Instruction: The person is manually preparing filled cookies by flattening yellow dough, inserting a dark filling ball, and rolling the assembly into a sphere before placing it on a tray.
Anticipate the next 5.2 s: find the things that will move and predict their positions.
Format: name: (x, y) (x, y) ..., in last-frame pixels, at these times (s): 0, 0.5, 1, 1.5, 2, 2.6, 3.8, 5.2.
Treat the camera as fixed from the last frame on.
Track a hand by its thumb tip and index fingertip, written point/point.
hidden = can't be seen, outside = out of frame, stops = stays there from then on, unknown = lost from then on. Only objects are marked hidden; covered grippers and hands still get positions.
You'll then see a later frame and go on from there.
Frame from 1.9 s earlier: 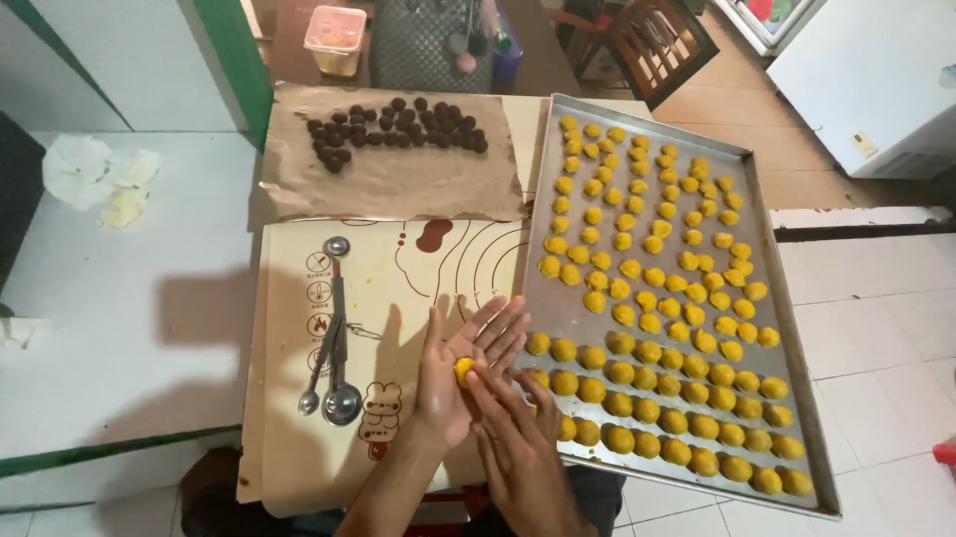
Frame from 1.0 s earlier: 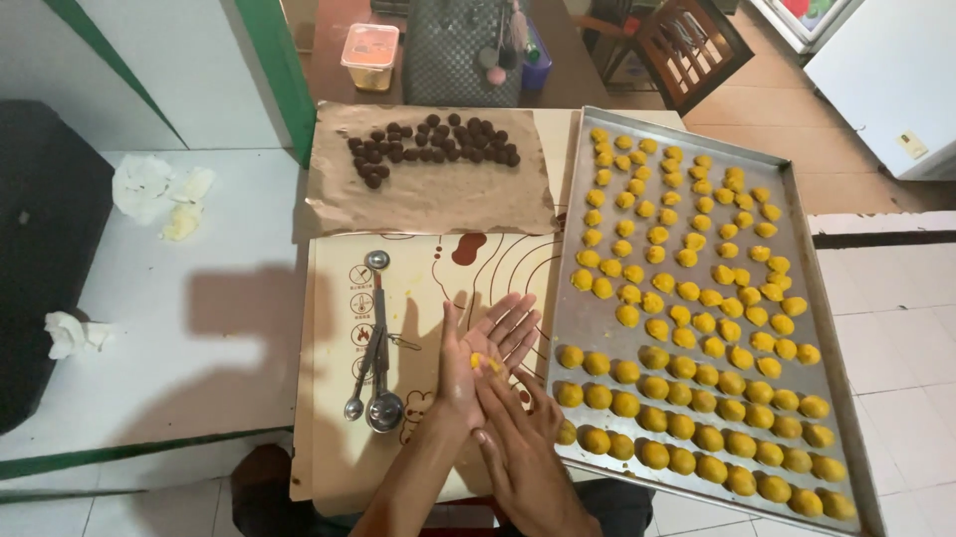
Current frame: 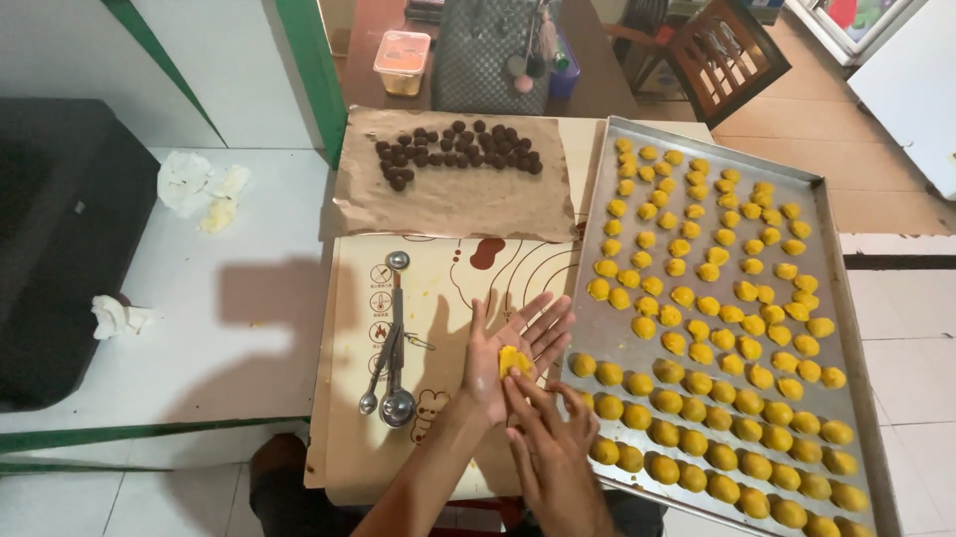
yellow dough piece: (514, 362) (513, 364) (519, 382) (499, 381) (507, 398) (509, 417) (513, 371) (489, 376)
left hand: (473, 298)/(551, 294) (471, 295)/(553, 290) (465, 316)/(558, 304) (445, 316)/(539, 300) (493, 325)/(562, 319) (502, 340)/(572, 338) (467, 306)/(543, 292) (482, 310)/(539, 299)
right hand: (511, 431)/(508, 380) (520, 427)/(517, 376) (510, 432)/(513, 377) (517, 444)/(518, 384) (532, 427)/(514, 382) (519, 441)/(503, 397) (510, 439)/(503, 385) (499, 423)/(485, 373)

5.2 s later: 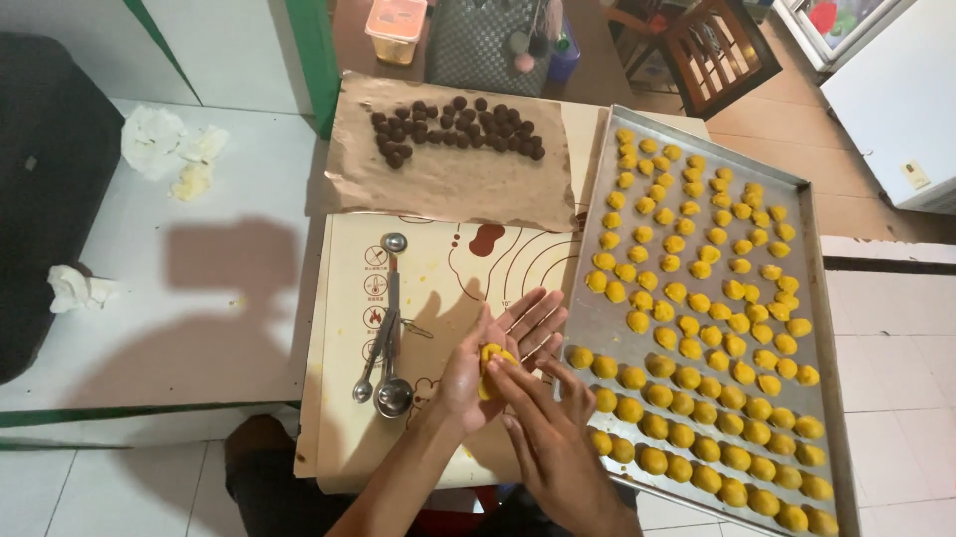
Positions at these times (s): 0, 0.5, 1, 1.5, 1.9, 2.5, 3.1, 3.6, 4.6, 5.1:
yellow dough piece: (494, 368) (476, 355) (435, 335) (384, 309) (378, 301) (377, 303) (474, 371) (538, 399) (541, 429) (529, 443)
dark filling ball: (394, 161) (394, 161) (394, 161) (394, 161) (402, 167) (435, 233) (500, 364) (559, 395) (548, 427) (539, 432)
left hand: (488, 300)/(545, 291) (449, 287)/(511, 275) (401, 270)/(475, 256) (334, 252)/(404, 229) (332, 242)/(403, 223) (334, 242)/(402, 224) (449, 294)/(518, 287) (526, 317)/(602, 326) (515, 348)/(583, 345) (515, 360)/(582, 370)
right hand: (505, 417)/(493, 366) (477, 422)/(471, 363) (444, 394)/(433, 341) (428, 194)/(421, 179) (410, 188)/(405, 160) (400, 174)/(400, 164) (493, 391)/(503, 351) (545, 417)/(559, 377) (573, 489)/(564, 445) (540, 477)/(531, 439)

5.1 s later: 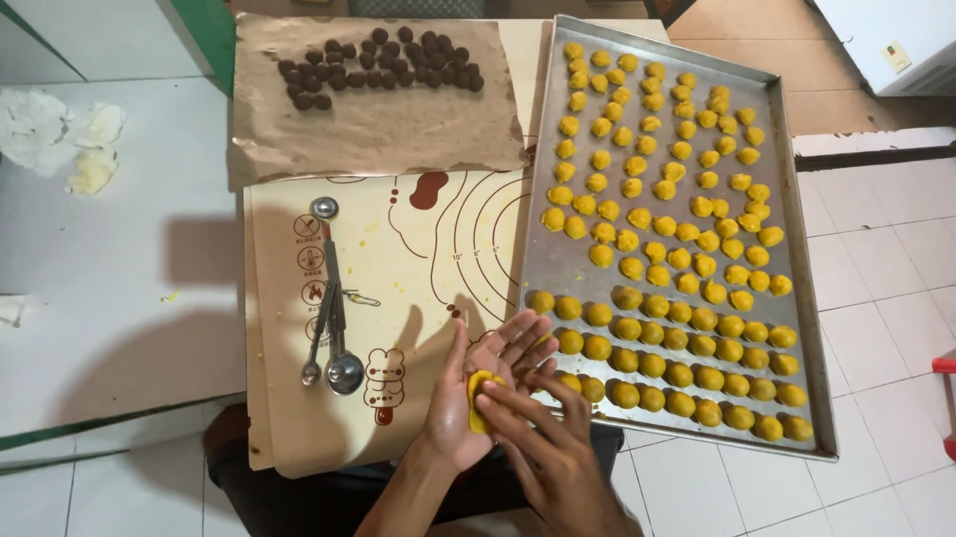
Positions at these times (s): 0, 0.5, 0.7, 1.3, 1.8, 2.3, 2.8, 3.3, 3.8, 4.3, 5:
yellow dough piece: (481, 401) (476, 400) (479, 401) (472, 402) (479, 413) (480, 414) (507, 373) (509, 382) (525, 370) (539, 375) (536, 393)
dark filling ball: (487, 390) (474, 398) (475, 402) (470, 399) (479, 413) (478, 416) (506, 375) (508, 384) (523, 371) (538, 379) (537, 394)
left hand: (459, 318)/(533, 317) (466, 325)/(516, 302) (464, 326)/(523, 304) (460, 326)/(518, 311) (488, 338)/(534, 333) (481, 338)/(543, 341) (515, 290)/(573, 309) (513, 302)/(557, 315) (491, 323)/(530, 328) (532, 370)/(539, 354) (528, 415)/(553, 363)
right hand: (497, 434)/(480, 398) (496, 431)/(516, 380) (496, 425)/(513, 375) (490, 429)/(495, 389) (492, 428)/(496, 402) (490, 426)/(489, 374) (514, 388)/(523, 365) (508, 399)/(514, 353) (526, 389)/(534, 351) (537, 397)/(545, 362) (553, 397)/(542, 366)

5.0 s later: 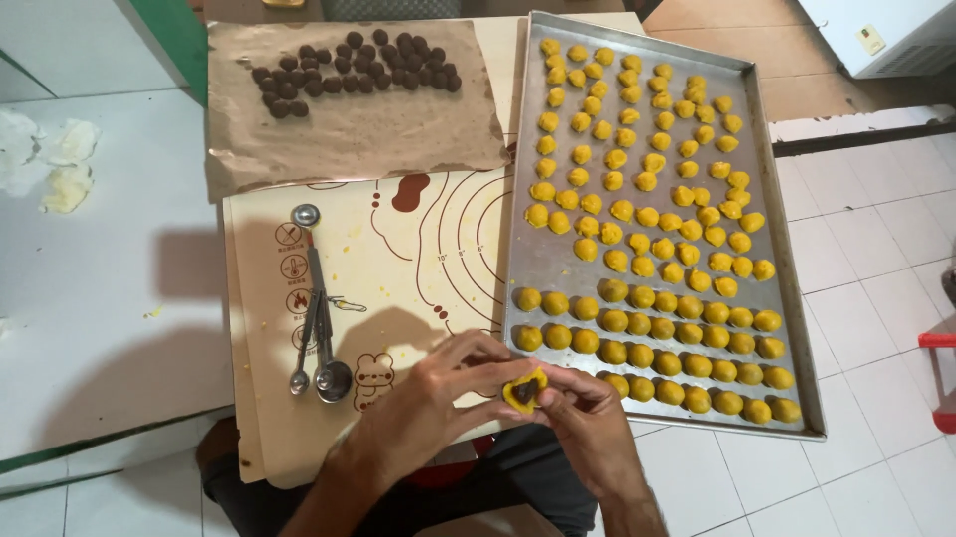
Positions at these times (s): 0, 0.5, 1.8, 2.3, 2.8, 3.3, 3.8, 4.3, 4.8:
yellow dough piece: (524, 391) (521, 392) (511, 406) (509, 430) (506, 403) (511, 403) (509, 399) (508, 407) (500, 389)
left hand: (516, 413)/(538, 361) (526, 413)/(542, 373) (501, 428)/(510, 399) (508, 452)/(541, 405) (501, 422)/(503, 378) (511, 416)/(520, 377) (506, 408)/(520, 373) (517, 432)/(537, 380) (505, 410)/(512, 379)
right hand: (542, 394)/(531, 364) (536, 397)/(525, 366) (523, 411)/(512, 379) (518, 437)/(512, 391) (511, 423)/(516, 377) (517, 420)/(520, 366) (512, 401)/(504, 382) (533, 398)/(506, 379) (508, 398)/(490, 383)

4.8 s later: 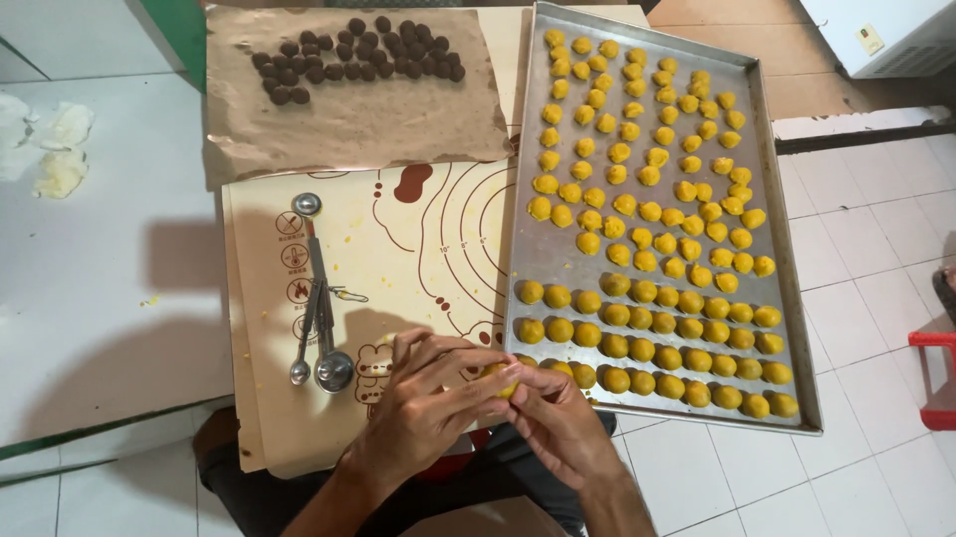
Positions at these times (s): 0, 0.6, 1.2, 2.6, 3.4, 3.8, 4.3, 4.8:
yellow dough piece: (503, 380) (511, 394) (528, 368) (516, 402) (514, 404) (518, 390) (521, 380) (514, 383)
left hand: (508, 401)/(517, 370) (516, 421)/(534, 374) (533, 393)/(522, 383) (507, 418)/(524, 400) (514, 427)/(521, 393) (515, 401)/(511, 391) (515, 397)/(522, 378) (520, 412)/(514, 369)
right hand: (511, 390)/(492, 375) (528, 381)/(487, 379) (545, 373)/(516, 353) (529, 410)/(507, 371) (529, 401)/(501, 380) (531, 401)/(507, 355) (530, 389)/(507, 352) (528, 393)/(508, 352)

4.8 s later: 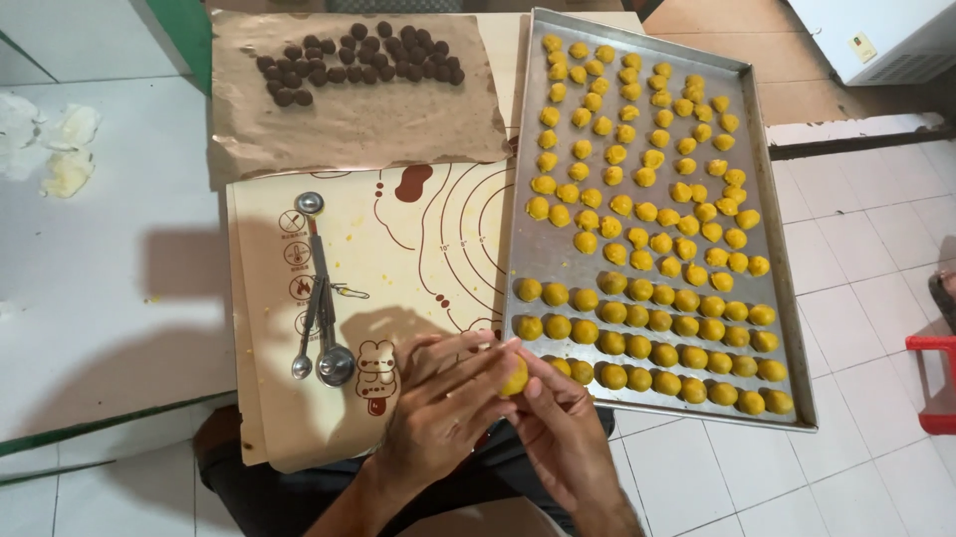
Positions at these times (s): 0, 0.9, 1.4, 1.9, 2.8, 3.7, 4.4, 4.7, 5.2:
yellow dough piece: (512, 376) (499, 397) (502, 402) (505, 392) (507, 374) (505, 402) (502, 403) (503, 409) (497, 411)
left hand: (518, 403)/(512, 361) (500, 416)/(520, 377) (499, 400)/(517, 381) (499, 398)/(508, 380) (508, 378)/(500, 372) (510, 428)/(524, 388) (507, 430)/(514, 374) (503, 425)/(516, 391) (503, 435)/(517, 382)
right hand: (526, 385)/(507, 347) (515, 399)/(495, 373) (518, 410)/(506, 368) (497, 414)/(504, 368) (497, 400)/(524, 353) (520, 413)/(508, 353) (519, 414)/(502, 387) (526, 398)/(482, 394) (524, 398)/(483, 398)

